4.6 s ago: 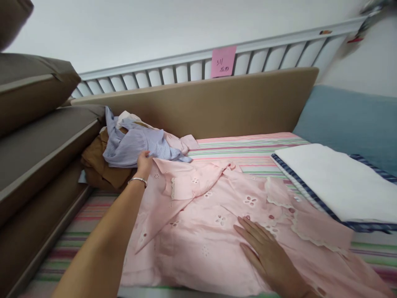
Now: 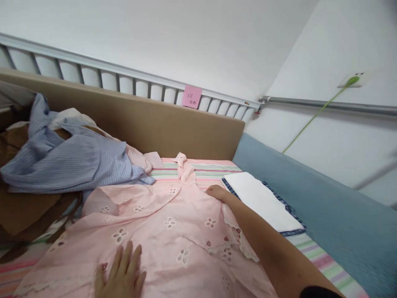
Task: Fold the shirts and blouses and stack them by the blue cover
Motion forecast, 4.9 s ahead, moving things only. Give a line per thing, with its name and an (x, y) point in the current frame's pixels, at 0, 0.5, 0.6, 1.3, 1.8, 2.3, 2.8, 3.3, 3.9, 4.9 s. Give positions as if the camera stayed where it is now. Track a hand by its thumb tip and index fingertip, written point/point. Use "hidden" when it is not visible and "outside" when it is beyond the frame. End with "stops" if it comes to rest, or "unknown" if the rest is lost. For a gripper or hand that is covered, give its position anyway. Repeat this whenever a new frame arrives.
pink eyelet blouse: (176, 250) (176, 250) (176, 251) (177, 251) (176, 252) (170, 253) (167, 249) (169, 246) (166, 253) (166, 252)
right hand: (206, 193)/(207, 197) (208, 191)/(207, 191) (210, 186)/(208, 187) (200, 212)/(196, 201) (156, 200)/(151, 197) (132, 180)/(131, 181) (128, 170)/(127, 170) (114, 191)/(108, 193) (120, 187)/(115, 189) (116, 192)/(113, 180)

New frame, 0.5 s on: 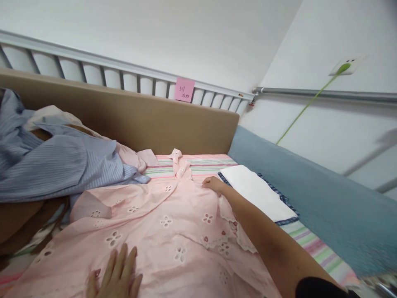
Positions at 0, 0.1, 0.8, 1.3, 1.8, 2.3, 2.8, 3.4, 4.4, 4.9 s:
pink eyelet blouse: (174, 248) (174, 249) (174, 250) (173, 251) (166, 254) (164, 250) (165, 247) (162, 254) (162, 253) (173, 248)
right hand: (205, 187)/(203, 187) (206, 182)/(205, 183) (196, 209)/(192, 197) (150, 201)/(145, 197) (123, 181)/(123, 182) (119, 171)/(118, 171) (104, 194)/(98, 196) (111, 189)/(106, 191) (106, 195)/(103, 183) (198, 214)/(195, 204)

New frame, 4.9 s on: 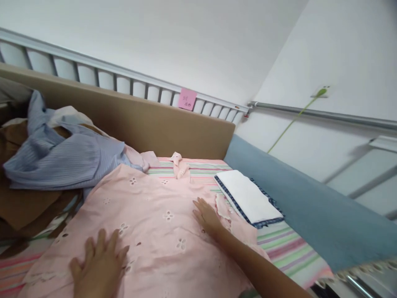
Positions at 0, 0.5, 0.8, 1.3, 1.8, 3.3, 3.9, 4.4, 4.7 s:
left hand: (118, 248)/(121, 230) (122, 249)/(117, 230) (122, 248)/(117, 231) (120, 249)/(116, 232) (176, 242)/(174, 229) (170, 260)/(165, 236) (170, 261)/(166, 235) (172, 260)/(166, 235) (168, 258)/(164, 236)
right hand: (197, 211)/(194, 203) (196, 204)/(196, 196) (195, 202)/(197, 194) (197, 205)/(198, 196) (195, 205)/(197, 196) (164, 178)/(163, 178) (143, 175)/(144, 174) (147, 176)/(148, 171) (156, 175)/(156, 176)

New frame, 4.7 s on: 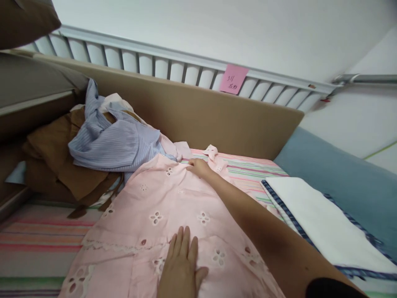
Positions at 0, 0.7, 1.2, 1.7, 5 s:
pink eyelet blouse: (210, 247) (210, 251) (208, 249) (214, 254) (215, 250)
left hand: (201, 265)/(197, 238) (173, 235)/(176, 219) (149, 220)/(149, 216) (154, 182)/(151, 184) unknown
right hand: (190, 168)/(189, 169) (240, 190)/(238, 185) (250, 197)/(241, 189) (237, 182)/(231, 181) (259, 197)/(253, 195)

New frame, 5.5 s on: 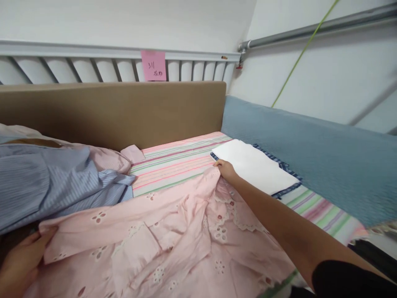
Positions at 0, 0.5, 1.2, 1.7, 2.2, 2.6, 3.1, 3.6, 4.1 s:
pink eyelet blouse: (174, 247) (172, 250) (191, 272) (182, 257) (188, 264) (190, 257) (171, 241) (172, 251) (172, 262)
right hand: (217, 167)/(213, 168) (222, 171)/(214, 167) (228, 195)/(219, 192) (220, 178)/(218, 174) (214, 186)/(206, 184) (204, 175)/(198, 174) (204, 161)/(203, 161) unknown

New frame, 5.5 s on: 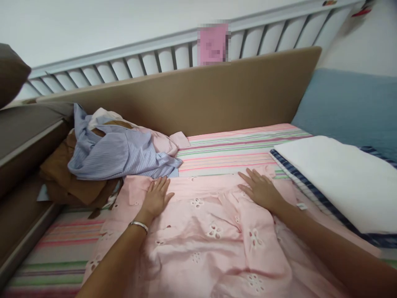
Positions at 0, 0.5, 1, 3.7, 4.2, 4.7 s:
pink eyelet blouse: (212, 242) (212, 242) (212, 242) (218, 244) (216, 239) (216, 233)
left hand: (174, 193)/(172, 180) (154, 190)/(155, 178) (169, 198)/(166, 184) (130, 199)/(127, 195) (132, 199)/(131, 198) (131, 199)/(131, 197)
right hand: (242, 187)/(241, 174) (256, 182)/(255, 171) (256, 184)/(256, 172) (264, 184)/(259, 179) (264, 171)/(264, 173) unknown

